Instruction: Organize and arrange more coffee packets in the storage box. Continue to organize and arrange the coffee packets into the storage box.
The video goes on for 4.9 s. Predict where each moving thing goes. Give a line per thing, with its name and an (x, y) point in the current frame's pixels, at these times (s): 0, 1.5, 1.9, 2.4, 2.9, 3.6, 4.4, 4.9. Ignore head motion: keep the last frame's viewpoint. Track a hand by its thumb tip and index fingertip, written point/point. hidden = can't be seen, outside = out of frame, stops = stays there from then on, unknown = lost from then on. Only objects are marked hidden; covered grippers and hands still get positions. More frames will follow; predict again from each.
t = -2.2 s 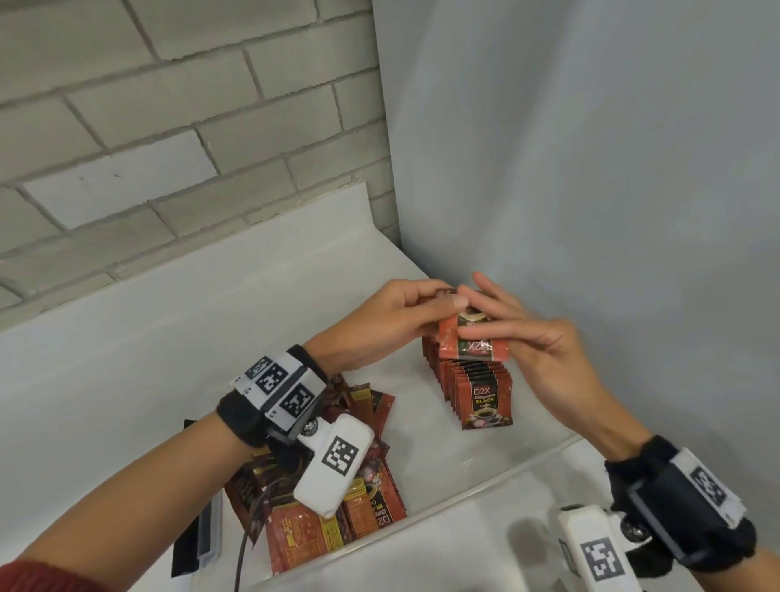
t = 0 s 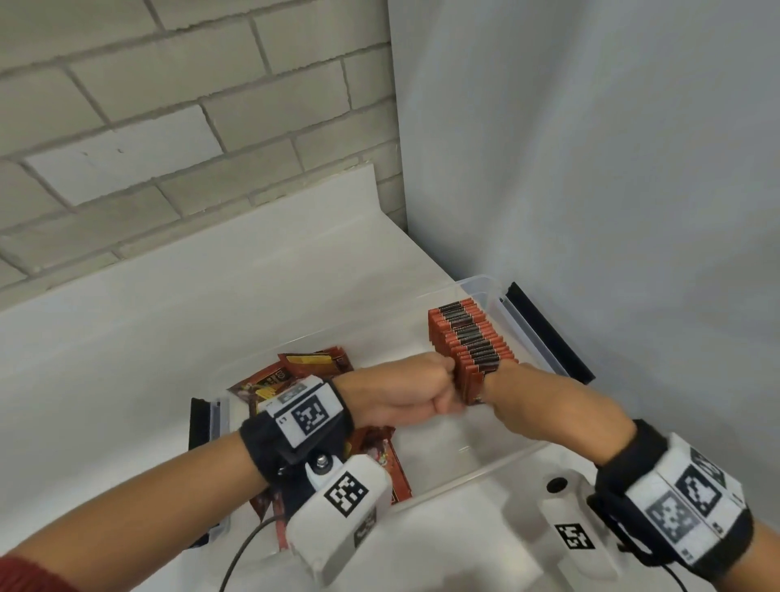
bunch of red coffee packets: hidden (306, 367) (309, 385) (311, 381) (328, 323) (421, 366) (431, 290) (422, 286)
left hand: (442, 418)/(483, 385) (275, 364)/(278, 353) (289, 418)/(294, 381) (306, 401)/(308, 366) (314, 309)/(314, 306) (435, 322)/(482, 337) (420, 278)/(450, 270) (425, 294)/(427, 267)
right hand: (496, 407)/(490, 398) (323, 369)/(340, 353) (316, 409)/(345, 368) (325, 383)/(327, 368) (325, 290)/(344, 311) (457, 316)/(428, 320) (434, 307)/(446, 261) (447, 303)/(430, 300)

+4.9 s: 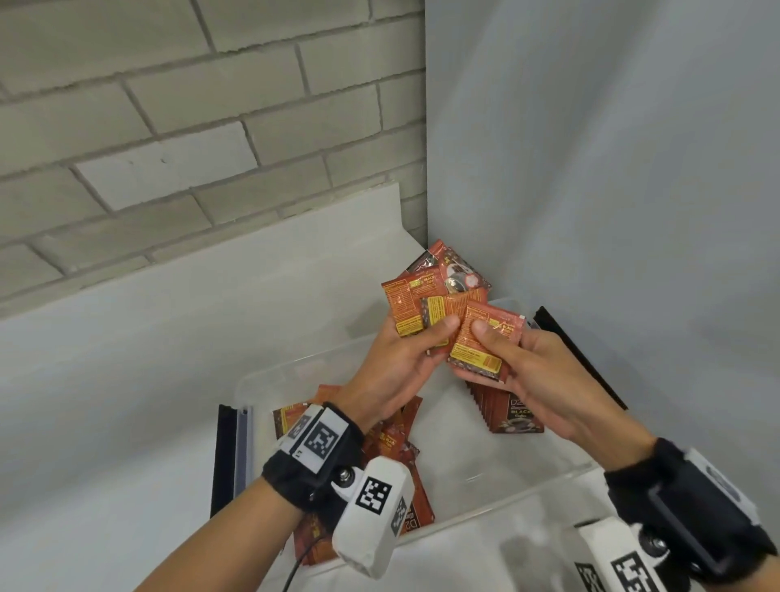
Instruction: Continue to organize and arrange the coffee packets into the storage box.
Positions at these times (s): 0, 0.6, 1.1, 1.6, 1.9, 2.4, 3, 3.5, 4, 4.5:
bunch of red coffee packets: (451, 308) (461, 307) (449, 311) (458, 309) (465, 306) (479, 314) (507, 303) (508, 327) (500, 340) (503, 343)
left hand: (455, 315)/(456, 289) (440, 308)/(436, 280) (450, 323)/(422, 281) (431, 300)/(424, 280) (431, 298)/(422, 279) (441, 284)/(471, 288) (518, 360)/(531, 236) (534, 369)/(549, 286) (530, 387)/(531, 299) (536, 393)/(533, 288)
right hand: (477, 326)/(458, 321) (489, 314)/(476, 305) (473, 327)/(463, 313) (493, 307)/(480, 296) (501, 302)/(492, 288) (494, 307)/(487, 288) (470, 294)/(500, 261) (528, 309)/(476, 282) (461, 343)/(447, 332) (472, 363)/(463, 350)

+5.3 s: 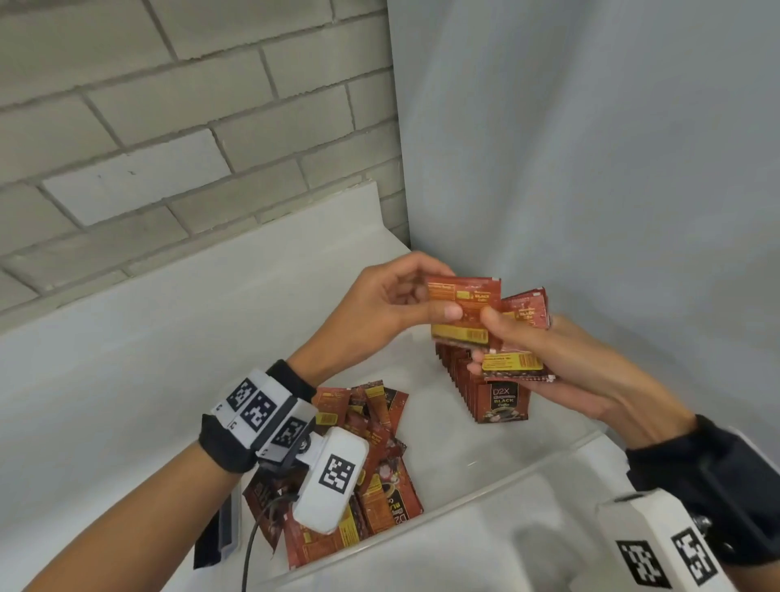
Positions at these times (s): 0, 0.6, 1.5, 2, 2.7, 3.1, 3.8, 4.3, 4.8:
bunch of red coffee packets: (518, 336) (539, 326) (563, 317) (561, 318) (551, 318) (545, 313) (528, 335) (543, 335) (562, 317)
red coffee packet: (463, 310) (482, 321) (506, 398) (510, 398) (514, 402) stops
red coffee packet: hidden hidden hidden hidden hidden hidden (492, 318) (502, 326) (504, 349)
left hand: (459, 312)/(458, 283) (441, 293)/(462, 277) (504, 406)/(514, 406) (507, 425)/(519, 403) (503, 419)/(533, 410) (483, 344)/(484, 353) (483, 308)/(485, 299) (469, 272)/(469, 258) (485, 340)/(500, 336)
right hand: (481, 313)/(452, 318) (495, 314)/(473, 307) (542, 280)/(527, 287) (548, 283)/(527, 287) (538, 298)/(518, 278) (529, 294)/(508, 282) (560, 289)/(476, 299) (501, 325)/(477, 307) (558, 276)/(533, 285)

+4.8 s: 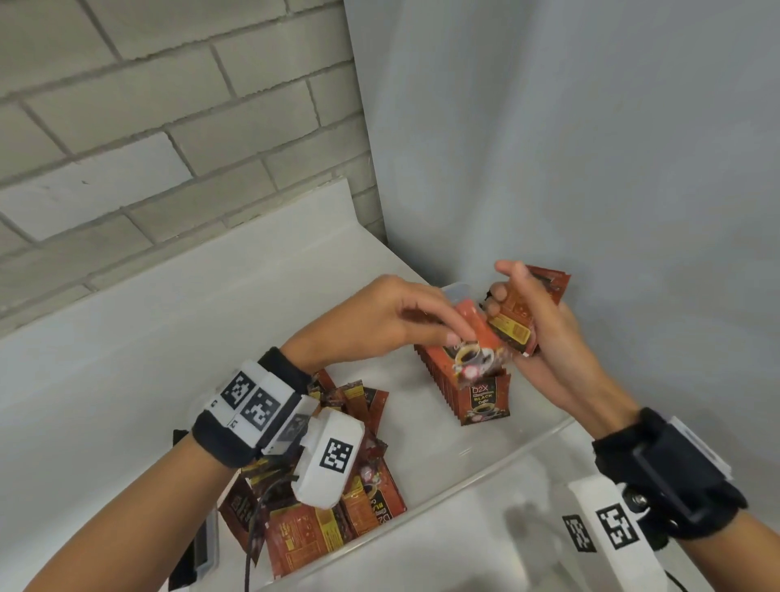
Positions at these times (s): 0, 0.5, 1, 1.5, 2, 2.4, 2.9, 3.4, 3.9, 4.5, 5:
bunch of red coffee packets: (528, 308) (532, 311) (533, 312) (530, 309) (511, 308) (516, 324) (503, 331) (510, 330) (537, 309) stops
red coffee packet: (470, 344) (484, 398) (491, 395) (491, 399) (488, 428) (488, 428) (488, 428) (488, 428) hidden hidden hidden
red coffee packet: hidden hidden hidden hidden hidden (483, 316) (467, 329) (456, 336) (471, 426) (496, 396) (498, 400)
left hand: (456, 335)/(471, 330) (485, 398)/(495, 394) (479, 393)/(496, 394) (487, 431)/(514, 403) (458, 330)/(462, 311) (471, 320)/(473, 284) (445, 315)/(451, 309) (420, 294)/(455, 302) (474, 424)/(490, 417) (475, 412)/(491, 408) (492, 418)/(512, 403)
right hand: (521, 267)/(499, 277) (532, 259)/(502, 262) (533, 258)/(503, 263) (517, 286)/(502, 261) (499, 284)/(474, 274) (487, 294)/(462, 293) (507, 284)/(443, 308) (469, 323)/(454, 306) (506, 280)/(507, 270) (510, 274)/(508, 277) (516, 275)/(512, 278)

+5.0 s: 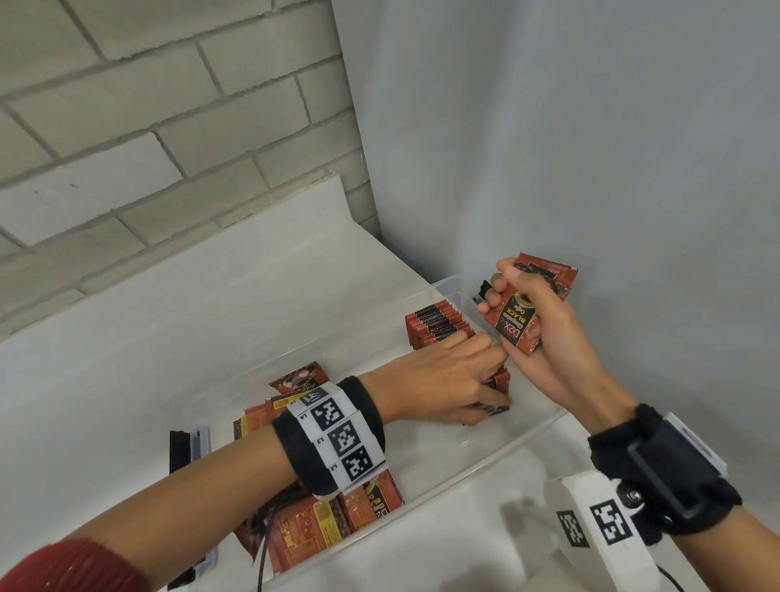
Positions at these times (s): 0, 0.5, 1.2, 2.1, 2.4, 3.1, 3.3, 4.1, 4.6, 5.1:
bunch of red coffee packets: (531, 302) (520, 304) (503, 319) (521, 304) (544, 295) (540, 296) (539, 296) (521, 293) (510, 303) (564, 285)
red coffee packet: hidden hidden (473, 288) (438, 323) (473, 398) (489, 407) (494, 403) (489, 402) (489, 418) (489, 418)
red coffee packet: hidden hidden hidden hidden hidden hidden hidden hidden (470, 324) (477, 386)
left hand: (488, 411)/(507, 396) (493, 404)/(502, 393) (458, 299)/(449, 300) (423, 317)/(444, 298) (464, 398)/(494, 387) (475, 406)/(497, 393) (483, 407)/(508, 408) (481, 409)/(505, 399) (462, 310)/(458, 274) (465, 384)/(494, 384)
right hand: (507, 268)/(503, 271) (502, 282)/(485, 264) (478, 279)/(449, 282) (494, 272)/(479, 285) (529, 251)/(513, 264) (540, 255)/(504, 261) (535, 257)/(505, 262) (506, 270)/(487, 265) (467, 304)/(451, 293) (538, 271)/(536, 256)

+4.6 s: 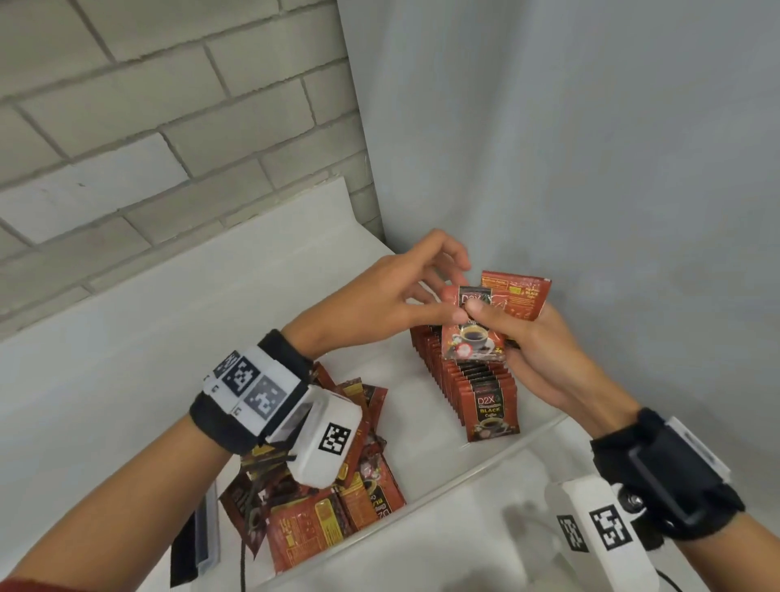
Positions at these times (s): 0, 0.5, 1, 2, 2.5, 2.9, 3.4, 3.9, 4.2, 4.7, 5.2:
bunch of red coffee packets: (514, 305) (568, 287) (565, 287) (531, 273) (464, 287) (461, 316) (485, 411) (481, 407) hidden hidden hidden
red coffee packet: (474, 325) (481, 387) (489, 406) (494, 424) (494, 424) (494, 424) hidden hidden hidden hidden hidden
left hand: (466, 311)/(463, 275) (468, 385)/(498, 385) (482, 406)/(512, 398) (512, 391)/(518, 378) (440, 300)/(452, 287) (452, 302)/(459, 266) (495, 390)/(502, 387) (460, 377)/(497, 373) (410, 388)/(437, 386) (452, 440)/(498, 406) (454, 440)/(490, 397)
right hand: (471, 305)/(455, 294) (542, 273)/(540, 258) (541, 270)/(536, 257) (510, 279)/(509, 267) (486, 317)/(453, 298) (478, 333)/(478, 294) (480, 407)/(520, 430) (463, 417)/(503, 443) (463, 422)/(494, 441) (465, 417)/(495, 433) (467, 416)/(506, 434)

